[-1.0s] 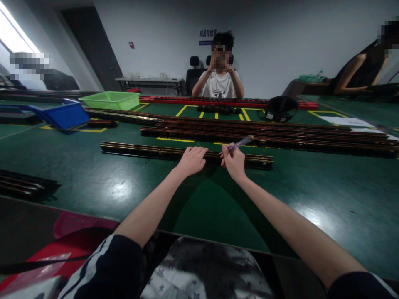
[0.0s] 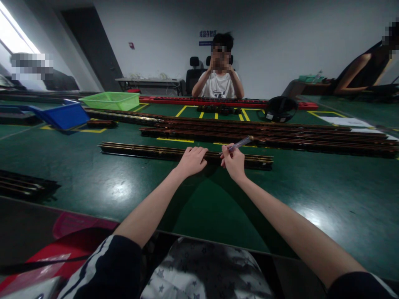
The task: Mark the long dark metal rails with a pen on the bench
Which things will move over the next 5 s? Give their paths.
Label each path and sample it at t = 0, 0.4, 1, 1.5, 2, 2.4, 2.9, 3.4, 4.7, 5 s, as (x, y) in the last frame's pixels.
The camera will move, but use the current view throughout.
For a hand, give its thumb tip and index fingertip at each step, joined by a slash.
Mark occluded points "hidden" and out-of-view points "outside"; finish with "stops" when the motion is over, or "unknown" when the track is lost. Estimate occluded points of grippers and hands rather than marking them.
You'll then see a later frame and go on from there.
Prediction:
bundle of long dark metal rails: (183, 155) (183, 155) (183, 155) (182, 154) (179, 154) (175, 154) (172, 154) (172, 154) (167, 153) (167, 153)

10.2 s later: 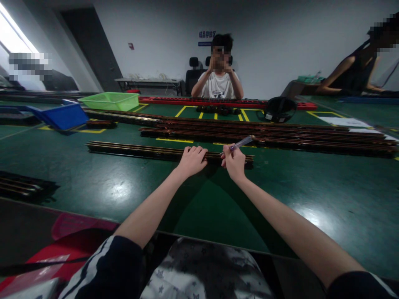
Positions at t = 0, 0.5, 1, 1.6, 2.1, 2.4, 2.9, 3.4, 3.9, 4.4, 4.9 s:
bundle of long dark metal rails: (166, 154) (164, 153) (160, 152) (160, 153) (160, 153) (160, 153) (161, 153) (161, 153) (160, 153) (159, 153) (156, 153)

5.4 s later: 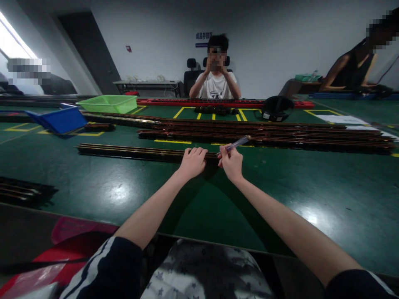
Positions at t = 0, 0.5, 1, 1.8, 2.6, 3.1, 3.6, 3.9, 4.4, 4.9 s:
bundle of long dark metal rails: (154, 154) (152, 154) (149, 154) (149, 154) (148, 154) (146, 154) (145, 154) (143, 153) stops

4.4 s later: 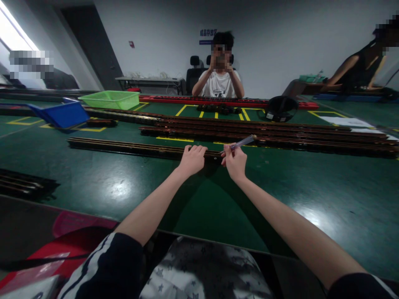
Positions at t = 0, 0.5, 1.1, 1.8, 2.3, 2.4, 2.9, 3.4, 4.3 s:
bundle of long dark metal rails: (143, 150) (143, 150) (144, 150) (145, 150) (146, 151) (146, 151) (149, 150) (167, 153) (188, 155)
pale purple marking pen: (240, 145) (239, 144) (242, 144) (246, 145) (249, 147) (245, 149) (231, 154) (219, 159) (229, 155)
left hand: (202, 156)/(208, 150) (203, 156)/(208, 150) (210, 157)/(208, 150) (208, 157)/(208, 150) (188, 153)/(188, 147) (185, 152)/(186, 148) (189, 153)/(188, 149) (208, 160)/(209, 152) (202, 158)/(196, 150)
right hand: (224, 143)/(225, 150) (223, 144)/(224, 151) (227, 142)/(226, 150) (235, 141)/(232, 149) (237, 142)/(233, 148) (232, 143)/(230, 148) (223, 147)/(221, 147) (216, 152)/(218, 155) (225, 147)/(228, 151)

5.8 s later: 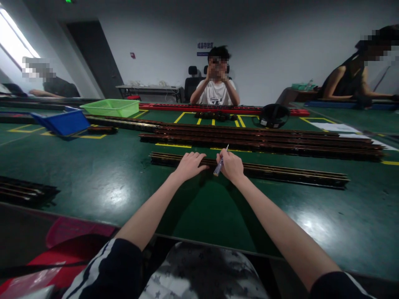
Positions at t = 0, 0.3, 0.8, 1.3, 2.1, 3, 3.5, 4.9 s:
bundle of long dark metal rails: (240, 169) (247, 169) (254, 168) (266, 169) (270, 171) (261, 170) stops
pale purple marking pen: (221, 162) (230, 159) (234, 161) (230, 162) (228, 163) (198, 137) (196, 142) (196, 144)
left hand: (209, 165)/(206, 157) (194, 162)/(190, 156) (189, 161)/(186, 154) (199, 162)/(194, 157) (179, 152)/(178, 158) (172, 155)/(175, 159) stops
right hand: (218, 155)/(220, 157) (228, 152)/(229, 155) (233, 153)/(234, 157) (229, 155)/(231, 157) (227, 155)/(228, 158) (186, 140)/(187, 148) (184, 146)/(187, 149) (184, 147)/(187, 151)

